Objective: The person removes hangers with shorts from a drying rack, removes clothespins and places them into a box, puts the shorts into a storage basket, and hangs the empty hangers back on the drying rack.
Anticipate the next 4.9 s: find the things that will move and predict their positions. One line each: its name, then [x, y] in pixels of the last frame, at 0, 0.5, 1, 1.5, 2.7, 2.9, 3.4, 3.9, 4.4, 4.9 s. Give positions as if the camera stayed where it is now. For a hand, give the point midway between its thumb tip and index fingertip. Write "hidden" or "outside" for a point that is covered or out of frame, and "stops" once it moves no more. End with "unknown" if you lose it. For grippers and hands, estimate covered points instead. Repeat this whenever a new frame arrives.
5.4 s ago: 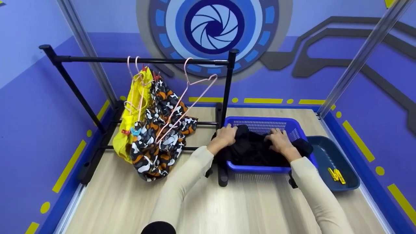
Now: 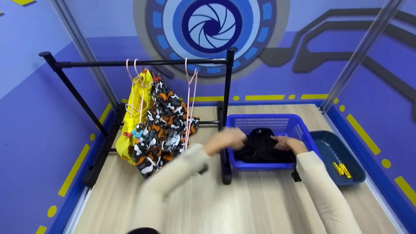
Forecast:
black shorts: [261, 148] [262, 149] [245, 149] [245, 149] [245, 149] [245, 149] [245, 149] [245, 149] [245, 149] hidden
orange camouflage shorts: [162, 132] [162, 132] [162, 132] [168, 135] [166, 141] [168, 141] [177, 140] [187, 143] [209, 146] [234, 135]
pink wire hanger: [142, 101] [142, 101] [142, 101] [156, 99] [155, 99] [156, 98] [169, 96] [180, 94] [195, 99] [232, 88]
blue clothespin: [137, 134] [137, 134] [137, 134] [159, 133] [161, 132] [163, 132] [179, 134] [204, 133] [253, 130] hidden
red clothespin: [157, 79] [157, 79] [157, 79] [160, 78] [157, 81] [158, 80] [168, 78] [167, 76] [163, 81] [174, 85]
left hand: [240, 146] [150, 82] [141, 69] [155, 68] [138, 71] [137, 71] [137, 70] [139, 68] [166, 93] [174, 101]
right hand: [274, 144] [266, 134] [229, 129] [191, 123] [157, 116] [157, 116] [171, 117] [186, 115] [222, 118] [269, 97]

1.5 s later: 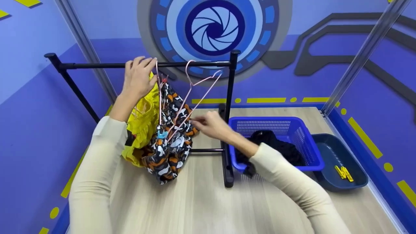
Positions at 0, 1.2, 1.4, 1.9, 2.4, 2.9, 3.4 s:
orange camouflage shorts: [171, 136] [169, 143] [171, 143] [180, 142] [191, 145] [212, 148] [237, 137]
pink wire hanger: [160, 101] [159, 100] [160, 99] [174, 98] [185, 95] [200, 100] [237, 90]
blue clothespin: [162, 135] [164, 134] [166, 134] [182, 136] [208, 135] [257, 133] hidden
red clothespin: [164, 80] [161, 83] [162, 82] [172, 80] [172, 78] [168, 83] [179, 87]
left hand: [159, 70] [141, 72] [141, 73] [140, 72] [143, 70] [170, 95] [178, 103]
right hand: [194, 125] [161, 118] [161, 118] [175, 118] [190, 117] [226, 120] [273, 99]

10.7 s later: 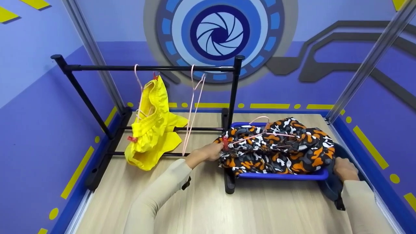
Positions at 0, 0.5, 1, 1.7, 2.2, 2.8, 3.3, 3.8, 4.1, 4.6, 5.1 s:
red clothespin: [226, 143] [225, 143] [225, 143] [224, 140] [225, 141] [224, 139] [224, 140] [225, 140] [226, 140] [229, 138] [255, 132]

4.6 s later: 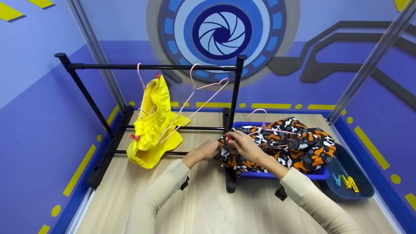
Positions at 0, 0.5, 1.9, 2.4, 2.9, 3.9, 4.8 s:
red clothespin: [230, 137] [257, 130] hidden hidden [341, 176] stops
left hand: [222, 152] [223, 152] [222, 153] [222, 153] [221, 154] [222, 155] [227, 143]
right hand: [230, 140] [258, 131] unknown

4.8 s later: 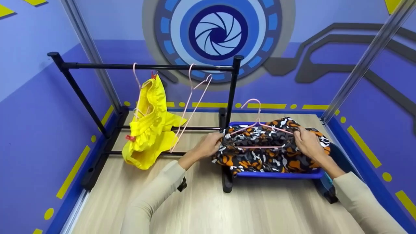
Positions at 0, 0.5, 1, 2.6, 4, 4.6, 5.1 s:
pink wire hanger: [259, 133] [255, 124] [255, 127] [264, 116] [296, 130] [311, 120] [299, 124]
left hand: [224, 143] [227, 136] [227, 135] [237, 130] [227, 133] [255, 130] [246, 157]
right hand: [300, 136] [302, 124] [308, 128] [271, 156] [329, 138] [323, 140] [313, 138]

